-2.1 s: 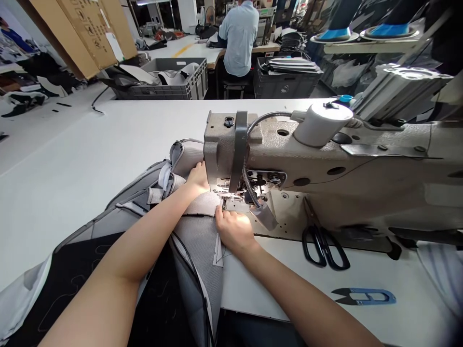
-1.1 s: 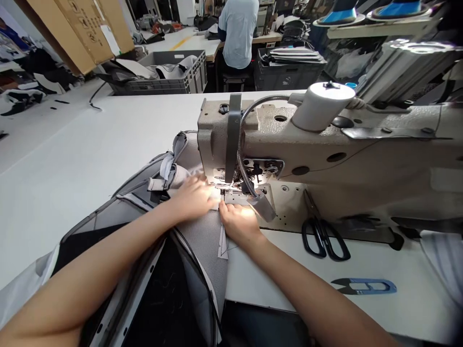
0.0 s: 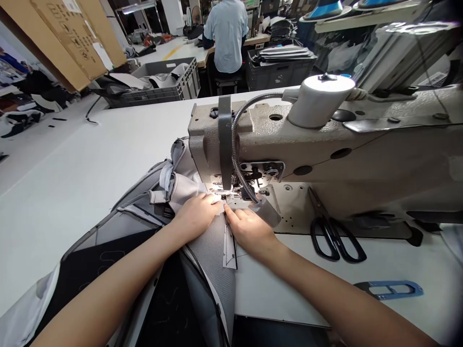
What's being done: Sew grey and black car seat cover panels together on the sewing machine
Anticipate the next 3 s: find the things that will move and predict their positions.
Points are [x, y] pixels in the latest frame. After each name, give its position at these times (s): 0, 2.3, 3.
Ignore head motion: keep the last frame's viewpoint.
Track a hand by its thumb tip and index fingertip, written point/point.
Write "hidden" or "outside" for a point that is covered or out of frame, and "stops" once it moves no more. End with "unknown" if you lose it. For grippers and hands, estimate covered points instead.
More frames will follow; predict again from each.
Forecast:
grey and black car seat cover: [168, 246] [166, 236] [167, 238]
right hand: [236, 220]/[226, 211] [248, 205]/[248, 209] [285, 207]/[275, 195]

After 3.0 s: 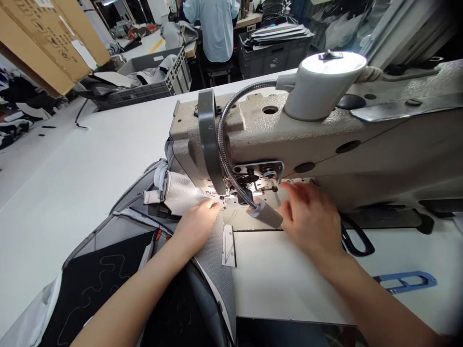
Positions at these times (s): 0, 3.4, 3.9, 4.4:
grey and black car seat cover: [166, 246] [161, 222] [162, 226] [159, 228]
left hand: [211, 212]/[221, 211] [213, 189]/[219, 190] [213, 192]/[219, 189] [213, 194]/[218, 192]

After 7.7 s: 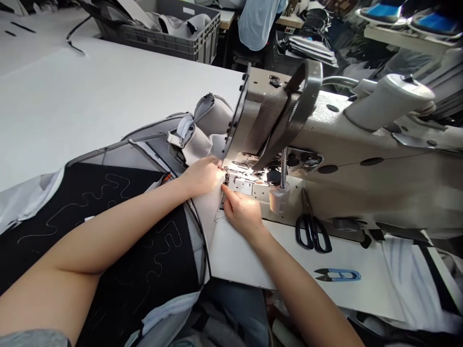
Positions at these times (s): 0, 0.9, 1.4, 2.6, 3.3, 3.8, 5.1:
grey and black car seat cover: [159, 198] [52, 258] [53, 247] [49, 262] [82, 243] [81, 243] [27, 249]
left hand: [219, 176]/[218, 179] [132, 227]/[137, 197] [129, 201]/[130, 176] [153, 222]/[138, 223] [167, 225]/[145, 221] [168, 227]/[143, 222] [108, 168]/[118, 169]
right hand: [229, 199]/[223, 187] [154, 208]/[167, 200] [148, 186]/[159, 201] [157, 190]/[157, 191] [163, 196]/[165, 192] [164, 198]/[165, 193] [147, 259]/[139, 236]

